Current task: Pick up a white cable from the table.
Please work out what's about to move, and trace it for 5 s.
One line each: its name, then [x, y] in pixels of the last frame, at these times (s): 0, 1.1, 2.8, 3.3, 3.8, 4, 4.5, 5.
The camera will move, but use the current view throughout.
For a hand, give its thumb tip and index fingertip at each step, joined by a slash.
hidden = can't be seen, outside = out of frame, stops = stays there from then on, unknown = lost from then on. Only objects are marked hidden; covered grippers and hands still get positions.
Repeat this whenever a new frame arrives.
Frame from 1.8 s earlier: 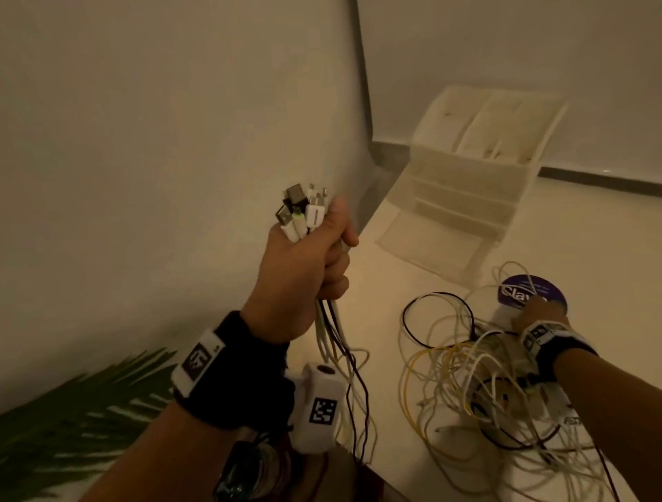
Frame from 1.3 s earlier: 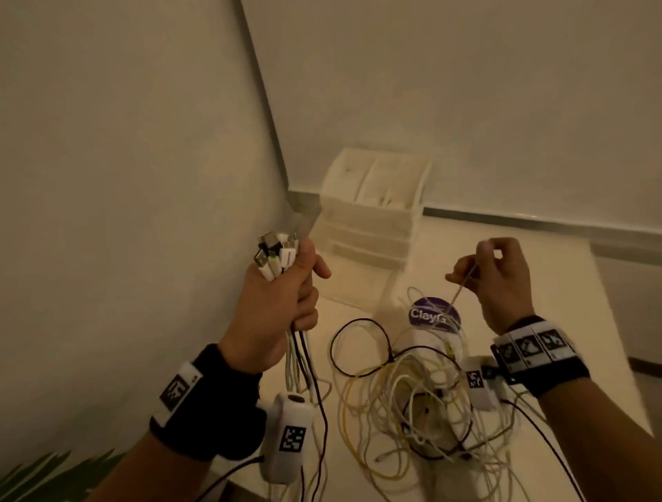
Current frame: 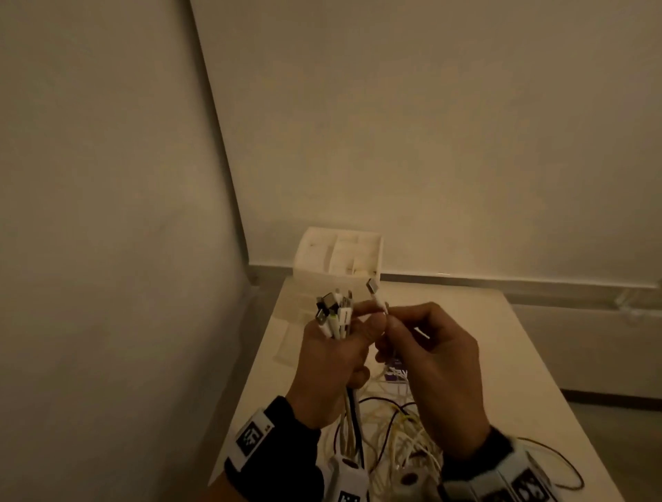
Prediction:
bundle of cables: [336, 319] [152, 267] [240, 309] [250, 364] [224, 382] [235, 408] [171, 398] [238, 361]
white cable: [387, 316] [349, 335] [373, 332] [494, 444] outside outside hidden hidden
left hand: [383, 320]/[383, 313] [181, 222]/[193, 288] [284, 299]/[249, 342] [289, 348]/[300, 363] [266, 368]/[266, 402] [275, 402]/[280, 433] [185, 406]/[207, 433] [262, 386]/[274, 414]
right hand: [389, 326]/[387, 324] [416, 345]/[423, 365] [459, 369]/[453, 378] unknown

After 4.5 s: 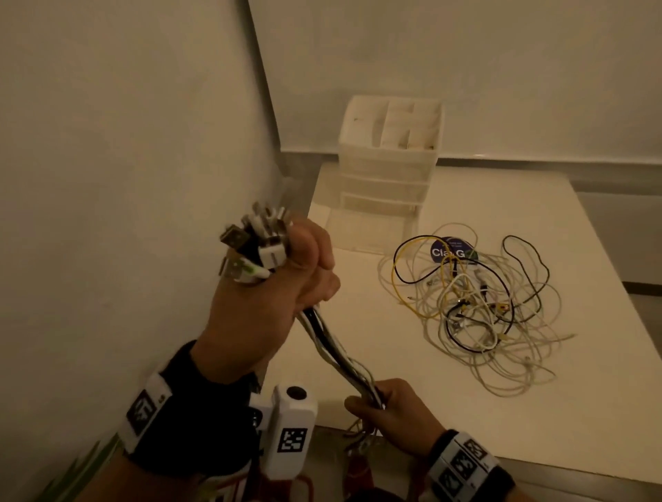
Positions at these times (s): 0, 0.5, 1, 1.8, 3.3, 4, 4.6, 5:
bundle of cables: [259, 248] [312, 221] [446, 233] [521, 226] [434, 205] [442, 211] [336, 142] [513, 227]
white cable: [553, 341] [553, 341] [553, 341] [548, 320] [655, 250] [489, 231] [442, 271] [567, 227]
left hand: [313, 224]/[328, 262] [420, 191]/[410, 239] [502, 223]/[472, 266] [574, 208]/[532, 251] [478, 202]/[500, 205] [476, 193]/[487, 223] [370, 110]/[383, 162] [548, 228]/[552, 229]
right hand: [346, 403]/[368, 423] [410, 428]/[412, 420] [543, 392]/[531, 385] [560, 327]/[558, 325] outside [475, 253]/[464, 243] [526, 311]/[526, 329] [548, 232]/[545, 259]

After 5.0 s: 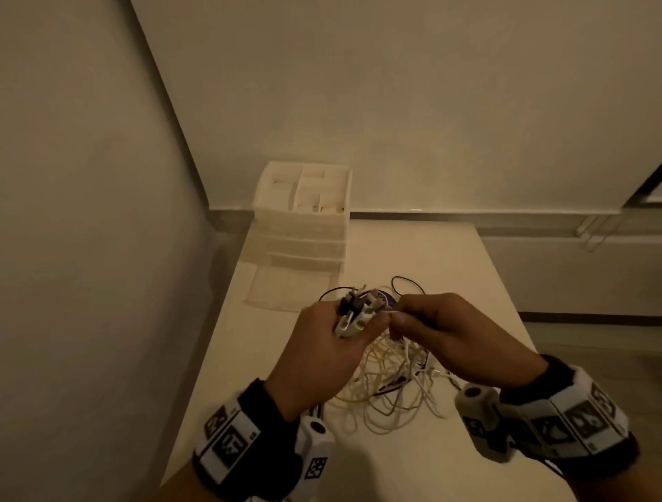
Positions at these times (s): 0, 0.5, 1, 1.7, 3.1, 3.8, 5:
bundle of cables: [360, 313] [226, 235] [310, 321] [318, 328] [296, 321] [337, 279] [163, 311]
white cable: [395, 316] [356, 280] [440, 472] [376, 328] [395, 281] [383, 305] outside
left hand: [388, 313]/[393, 312] [275, 215]/[277, 249] [344, 313]/[353, 321] [356, 331]/[349, 330] [320, 324]/[330, 316] [369, 280]/[370, 268] [209, 305]/[222, 335]
right hand: [390, 316]/[393, 341] [405, 362]/[406, 380] [428, 326]/[423, 348] [392, 341]/[398, 358] [420, 281]/[411, 288] [378, 320]/[351, 283] outside/[430, 488]

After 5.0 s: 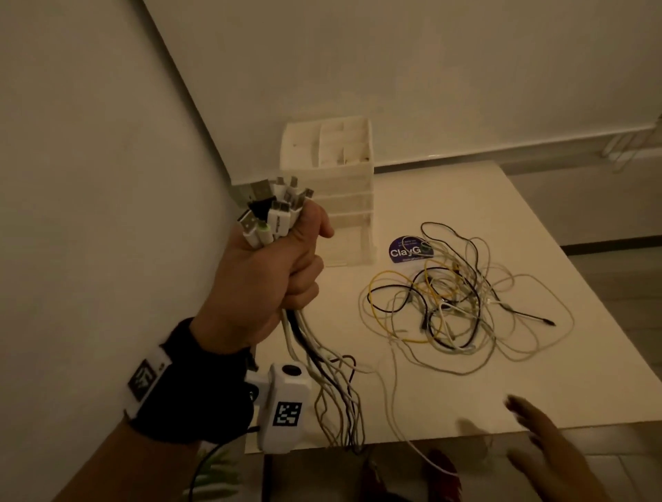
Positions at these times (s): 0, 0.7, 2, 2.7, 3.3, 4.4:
bundle of cables: [273, 217] [205, 227] [386, 131] [350, 138] [367, 163] [417, 198]
thin gray-brown cable with black plug: [474, 259] [474, 259] [528, 231] [530, 171] [412, 168] [508, 176]
left hand: [310, 208]/[324, 234] [252, 207]/[286, 237] [424, 111]/[419, 149] [385, 120]/[406, 113] [399, 149]/[419, 168] [431, 198]/[441, 213]
right hand: [496, 473]/[500, 376] [344, 440]/[366, 454] [526, 317]/[529, 322] [505, 94]/[509, 107] [408, 195]/[411, 189] [478, 213]/[473, 235]

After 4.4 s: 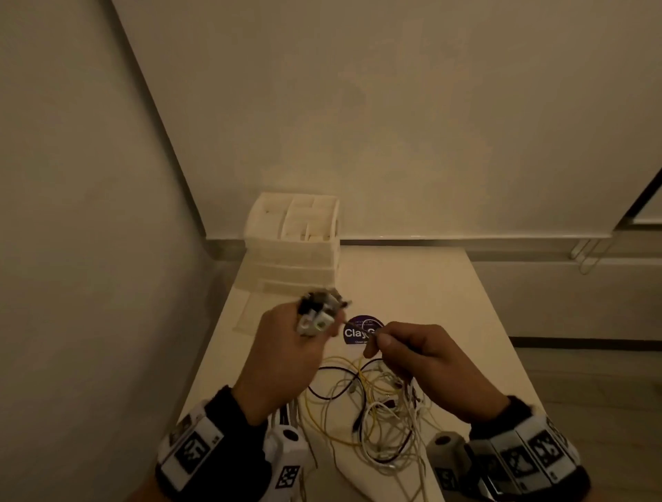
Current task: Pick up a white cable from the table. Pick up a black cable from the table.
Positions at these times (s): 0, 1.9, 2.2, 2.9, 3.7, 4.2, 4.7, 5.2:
bundle of cables: [319, 313] [119, 313] [113, 359] [49, 363] [61, 396] [85, 377] [170, 324] [169, 300]
thin gray-brown cable with black plug: [362, 331] [245, 483] outside hidden hidden hidden hidden hidden
black cable: [358, 383] [358, 383] [358, 383] [358, 383] [357, 379] [344, 371] [373, 310] [351, 309]
left hand: [337, 312]/[336, 334] [163, 303]/[177, 331] [152, 354]/[178, 377] outside/[24, 444] [107, 382]/[155, 396] [132, 355]/[164, 374] [211, 310]/[233, 330] [228, 283]/[243, 292]

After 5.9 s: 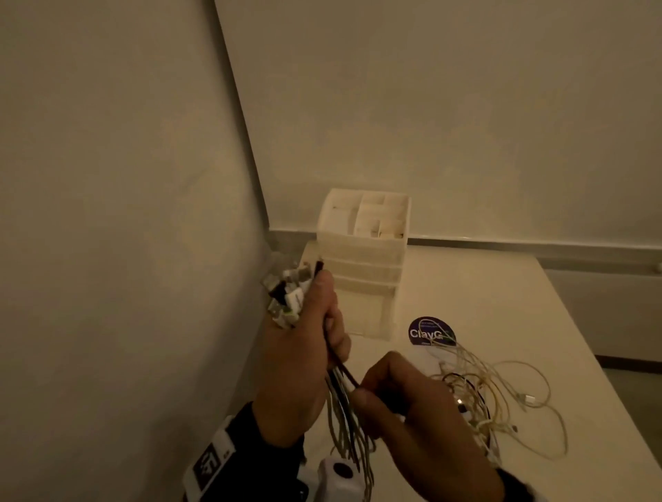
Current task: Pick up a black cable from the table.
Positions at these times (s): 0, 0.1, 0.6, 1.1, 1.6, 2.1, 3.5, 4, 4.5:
bundle of cables: [291, 296] [255, 288] [228, 315] [376, 315] [373, 288] [273, 277] [331, 317] hidden hidden
black cable: [348, 375] [330, 405] [319, 370] [447, 374] [461, 331] [424, 319] [432, 368] hidden hidden
left hand: [328, 277]/[331, 318] [287, 261]/[294, 308] [291, 342]/[249, 360] [414, 328]/[424, 311] [414, 290]/[397, 312] [316, 259]/[298, 302] [360, 314]/[357, 342] unknown
right hand: [354, 399]/[365, 400] [357, 427]/[356, 435] [435, 358]/[436, 386] [442, 299]/[429, 305] [439, 365]/[422, 389] [453, 379]/[456, 396] [457, 426]/[444, 443] unknown

